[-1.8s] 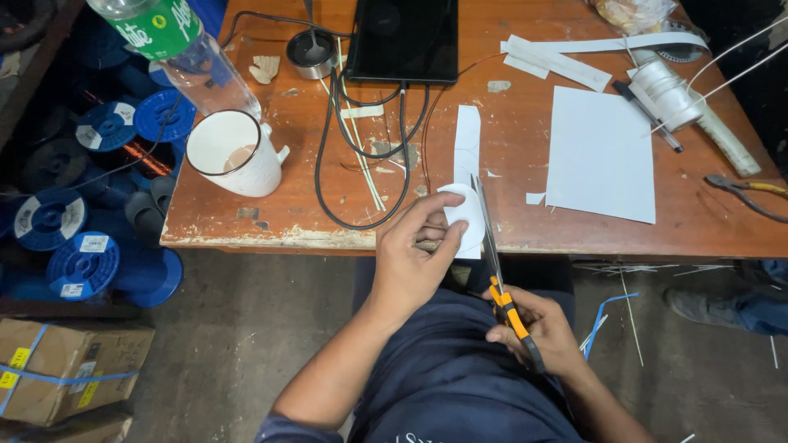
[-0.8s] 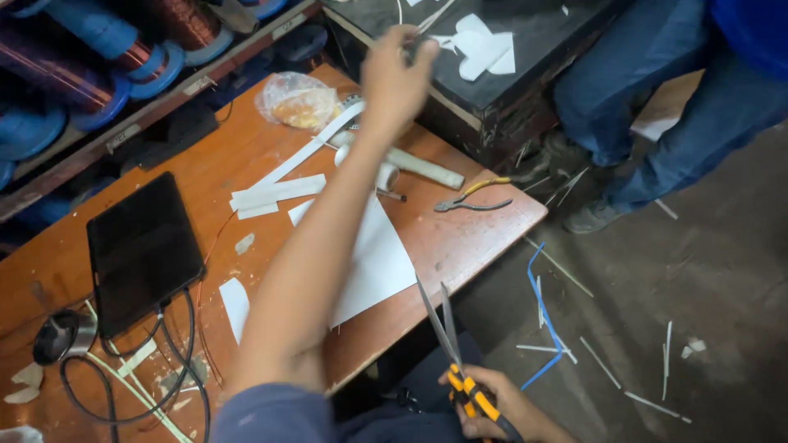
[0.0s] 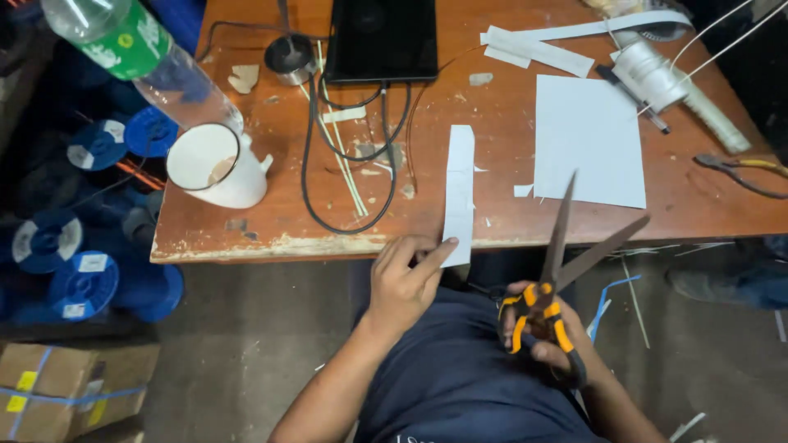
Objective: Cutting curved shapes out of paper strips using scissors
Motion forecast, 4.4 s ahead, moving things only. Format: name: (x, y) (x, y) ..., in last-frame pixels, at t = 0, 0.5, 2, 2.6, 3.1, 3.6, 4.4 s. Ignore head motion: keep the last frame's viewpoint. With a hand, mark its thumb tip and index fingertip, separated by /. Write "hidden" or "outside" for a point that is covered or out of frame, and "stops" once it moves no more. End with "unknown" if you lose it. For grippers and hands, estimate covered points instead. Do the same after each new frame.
orange-handled scissors: (547, 289) (584, 236) (528, 268) (524, 265) (523, 266) (517, 271) (513, 274)
white paper strip with traced curves: (459, 194) (483, 212) (418, 228) (429, 219) (421, 215) (409, 207) (401, 177)
left hand: (426, 253)/(454, 242) (458, 266)/(458, 268) (516, 232)/(496, 217) (515, 224)/(495, 214) (513, 223)/(495, 213) (494, 225)/(476, 205) (487, 220)/(474, 224)
right hand: (536, 349)/(513, 288) (528, 276)/(545, 240) (503, 338)/(509, 290) (502, 323)/(505, 288) (501, 317)/(506, 282) (496, 321)/(498, 281) (496, 326)/(499, 286)

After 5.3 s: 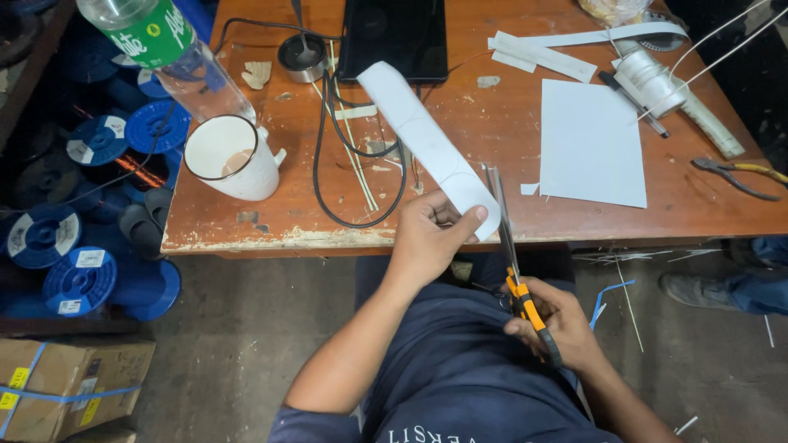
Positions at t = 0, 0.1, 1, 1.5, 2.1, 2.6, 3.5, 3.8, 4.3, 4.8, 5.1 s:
white paper strip with traced curves: (431, 148) (435, 151) (447, 134) (461, 121) (460, 114) (470, 107) (516, 132) (512, 138) (531, 140) (526, 138) (527, 148)
left hand: (483, 210)/(481, 206) (482, 209)/(479, 212) (483, 209)/(476, 221) (479, 202)/(476, 212) (482, 192)/(483, 204) (487, 192)/(488, 200) (512, 218)/(498, 241) (511, 218)/(497, 241) (505, 221)/(490, 242) (502, 224)/(489, 244) (497, 226)/(482, 242)
right hand: (502, 327)/(501, 294) (503, 328)/(501, 295) (499, 328)/(500, 298) (497, 326)/(498, 298) (491, 325)/(493, 296) (490, 323)/(494, 297) (503, 329)/(501, 273) (504, 319)/(501, 276) (503, 318)/(501, 277) (505, 322)/(505, 283) (506, 329)/(505, 287)

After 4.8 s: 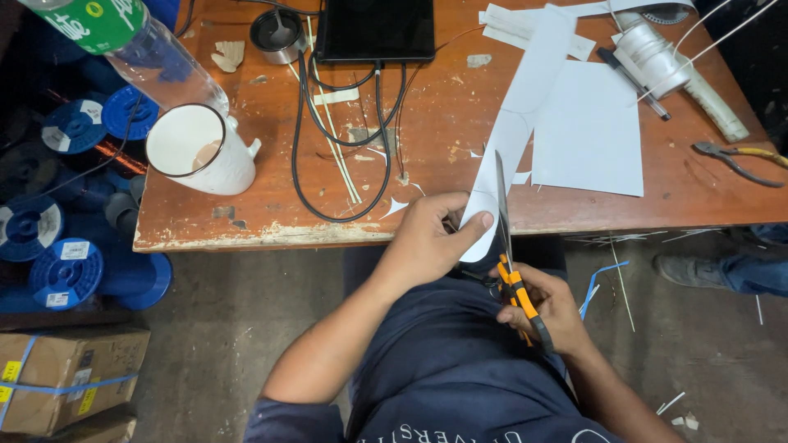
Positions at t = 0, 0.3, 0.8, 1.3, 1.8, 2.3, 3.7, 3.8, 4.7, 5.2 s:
orange-handled scissors: (508, 265) (509, 269) (508, 274) (507, 277) (505, 276) (503, 274) (617, 301) (606, 303) (555, 290) (526, 287)
white paper strip with traced curves: (515, 126) (516, 138) (532, 149) (548, 169) (556, 188) (557, 182) (670, 158) (670, 158) (507, 99) (469, 121)
left hand: (490, 219)/(476, 239) (484, 221)/(468, 238) (475, 226)/(456, 240) (468, 227)/(452, 242) (463, 229)/(446, 237) (461, 223)/(442, 227) outside (783, 20)/(744, 36) (496, 127)/(473, 133) (471, 147)/(456, 140)
right hand: (494, 316)/(495, 275) (496, 323)/(495, 280) (496, 326)/(494, 279) (498, 326)/(498, 280) (496, 326)/(494, 288) (491, 321)/(489, 287) (598, 338)/(588, 301) (586, 339)/(578, 300) (542, 339)/(528, 293) (520, 350)/(504, 293)

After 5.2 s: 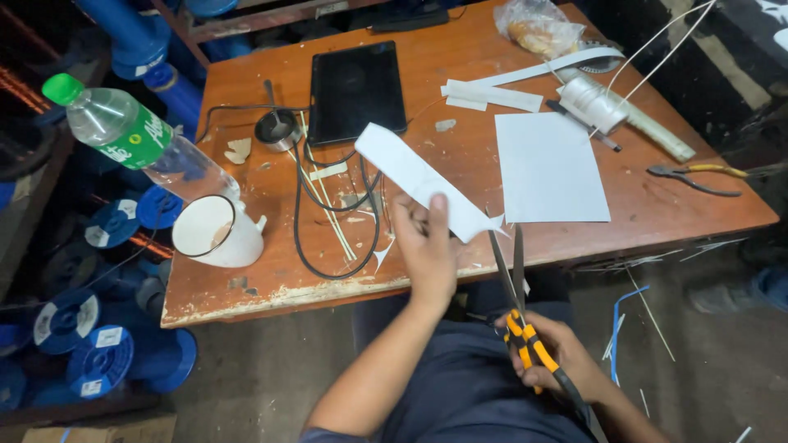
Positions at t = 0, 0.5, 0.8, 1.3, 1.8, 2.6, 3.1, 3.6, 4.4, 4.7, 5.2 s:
orange-handled scissors: (517, 317) (518, 304) (519, 298) (517, 298) (518, 296) (512, 299) (510, 302) (510, 304) (514, 309) stops
white paper strip with traced curves: (425, 182) (441, 253) (441, 259) (443, 268) (442, 266) (431, 262) (425, 253) (422, 247) (428, 227) (430, 219) (442, 206)
left hand: (438, 200)/(427, 196) (494, 265)/(491, 269) (495, 264)/(479, 257) (494, 256)/(475, 258) (496, 250)/(475, 256) (487, 254)/(465, 253) (476, 253)/(465, 269) (473, 254)/(460, 269) (473, 256)/(460, 254) (471, 254)/(462, 251) (471, 251)/(458, 258)
right hand: (519, 379)/(500, 326) (516, 368)/(498, 310) (509, 364)/(498, 305) (507, 363)/(500, 302) (505, 357)/(499, 303) (501, 351)/(496, 306) (501, 353)/(494, 313) (499, 355)/(495, 315) (504, 360)/(501, 320) stops

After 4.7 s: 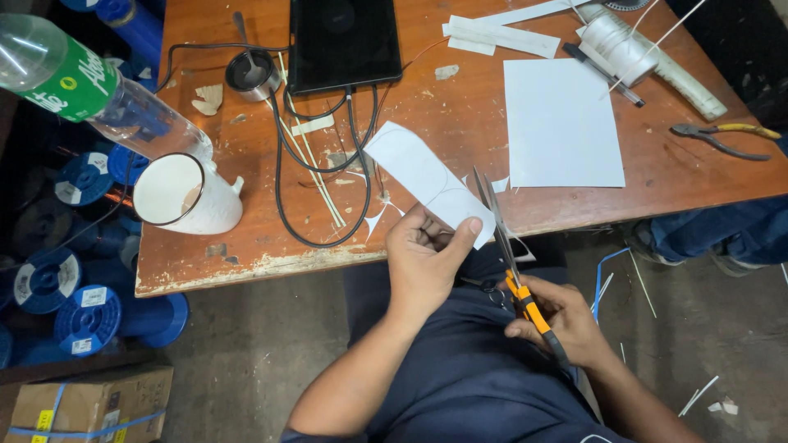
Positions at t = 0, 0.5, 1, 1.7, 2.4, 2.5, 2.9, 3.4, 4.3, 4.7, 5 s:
orange-handled scissors: (515, 278) (516, 280) (516, 281) (508, 266) (514, 257) (514, 257) (514, 259) (513, 265) (516, 272) stops
white paper strip with traced curves: (431, 183) (446, 168) (446, 165) (493, 178) (497, 186) (499, 186) (501, 189) (499, 193) (511, 200) (514, 201) (519, 206)
left hand: (475, 222)/(464, 218) (475, 218)/(460, 226) (475, 217)/(454, 230) (481, 218)/(475, 239) (488, 224)/(468, 253) (487, 224)/(466, 252) (485, 226)/(461, 251) (475, 230)/(455, 252) (468, 233)/(458, 249) (462, 232)/(442, 248) (459, 231)/(437, 244)
right hand: (502, 330)/(501, 288) (504, 331)/(503, 294) (502, 330)/(503, 295) (496, 330)/(488, 274) (504, 321)/(498, 277) (504, 316)/(497, 269) (502, 320)/(495, 271) (503, 320)/(499, 272) (507, 326)/(504, 274) (501, 327)/(499, 284) (502, 327)/(499, 287)

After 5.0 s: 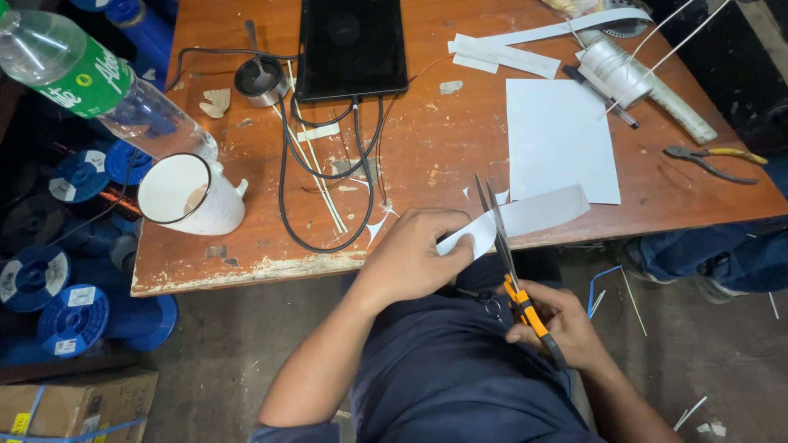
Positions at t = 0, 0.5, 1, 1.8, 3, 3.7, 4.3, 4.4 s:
orange-handled scissors: (513, 283) (508, 281) (499, 269) (643, 295) (570, 307) (564, 288) (527, 262) (526, 263)
white paper strip with traced curves: (523, 217) (533, 220) (496, 201) (496, 201) (496, 201) (498, 171) (503, 208) (500, 210)
oval white paper cutout: hidden (467, 230) (449, 207) outside hidden hidden hidden hidden
left hand: (466, 239)/(443, 250) (461, 235)/(443, 242) (446, 210)/(455, 210) outside unknown
right hand: (502, 336)/(499, 297) (495, 332)/(494, 295) (490, 318)/(486, 290) (637, 350)/(600, 294) (457, 280)/(426, 247) (557, 346)/(535, 290) (505, 326)/(502, 264) (506, 324)/(502, 264)

